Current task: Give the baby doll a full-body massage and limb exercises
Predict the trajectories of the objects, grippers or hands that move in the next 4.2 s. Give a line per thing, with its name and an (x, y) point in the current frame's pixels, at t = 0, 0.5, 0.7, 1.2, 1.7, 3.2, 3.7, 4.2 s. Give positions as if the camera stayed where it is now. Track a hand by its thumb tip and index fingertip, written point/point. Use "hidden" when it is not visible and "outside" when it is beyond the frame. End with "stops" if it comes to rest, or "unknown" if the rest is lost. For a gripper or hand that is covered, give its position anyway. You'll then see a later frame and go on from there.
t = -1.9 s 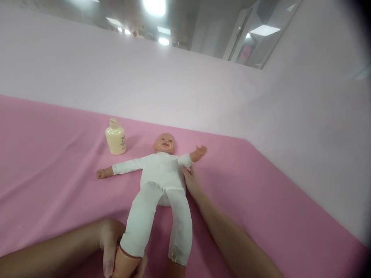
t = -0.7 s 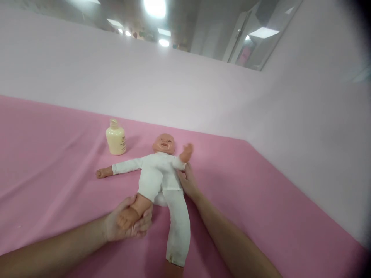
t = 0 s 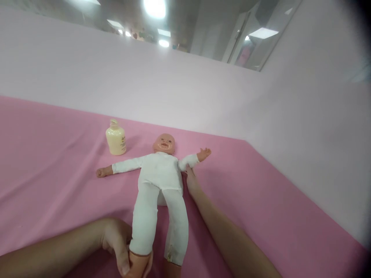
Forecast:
left hand: (121, 272)/(143, 273) (141, 194)/(142, 219) (141, 189)/(144, 213) (129, 236)/(133, 270) (134, 196)/(135, 226) (134, 189)/(139, 212) (130, 226)/(142, 253) (135, 192)/(140, 219)

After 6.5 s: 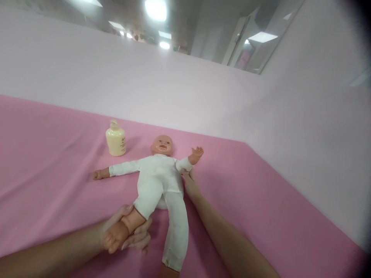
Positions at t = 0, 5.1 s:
left hand: (139, 199)/(137, 227) (203, 160)/(205, 162)

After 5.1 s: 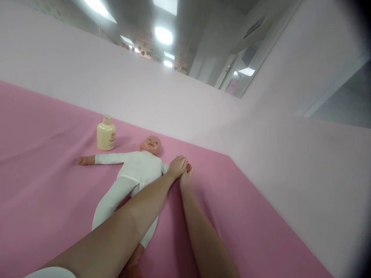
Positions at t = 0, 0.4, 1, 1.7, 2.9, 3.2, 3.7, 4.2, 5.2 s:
left hand: (186, 161)/(188, 164) (189, 165)/(190, 167) (189, 170)/(190, 164) (188, 167)/(188, 162) (185, 168)/(185, 158) (185, 168)/(183, 168) (184, 168)/(183, 168) (188, 168)/(183, 168) (189, 166)/(186, 169)

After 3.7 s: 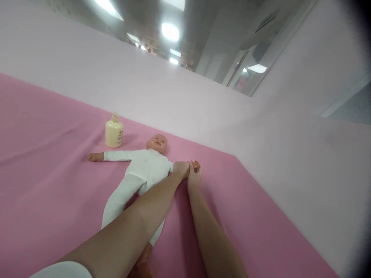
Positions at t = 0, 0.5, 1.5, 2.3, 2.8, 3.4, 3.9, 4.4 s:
left hand: (191, 168)/(189, 168) (195, 168)/(189, 168) (195, 166)/(192, 169) (195, 162)/(191, 167) (193, 160)/(192, 167) (189, 157)/(190, 160) stops

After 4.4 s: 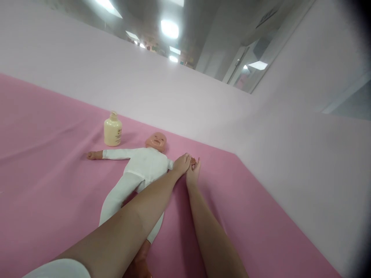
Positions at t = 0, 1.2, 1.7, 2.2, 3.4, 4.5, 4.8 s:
left hand: (190, 156)/(191, 159) (195, 163)/(192, 159) (191, 166)/(187, 161) (132, 155)/(132, 159) (129, 161)/(130, 161) (128, 162)/(134, 157) (129, 162)/(134, 159)
right hand: (189, 161)/(197, 156) (196, 163)/(194, 163) (198, 163)/(197, 164) (195, 165)/(200, 162) (122, 160)/(109, 160) (131, 162)/(122, 157) (131, 163)/(122, 157)

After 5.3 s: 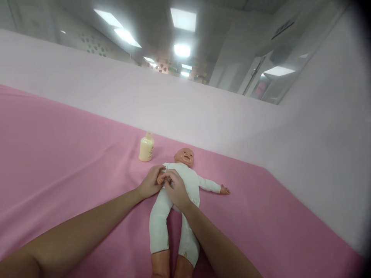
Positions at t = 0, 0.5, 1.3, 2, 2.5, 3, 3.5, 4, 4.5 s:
left hand: (164, 182)/(166, 169) (166, 179)/(171, 175) (166, 178)/(169, 168) (165, 181)/(169, 165) (167, 180)/(171, 165) (168, 182)/(171, 171) (168, 181)/(169, 173) (161, 175)/(164, 167) (141, 163)/(144, 159)
right hand: (168, 181)/(161, 180) (170, 180)/(164, 175) (167, 182)/(165, 171) (166, 183)/(161, 177) (166, 182)/(163, 174) (165, 181)/(161, 170) (162, 178)/(158, 175) (161, 182)/(152, 177) (151, 205)/(146, 203)

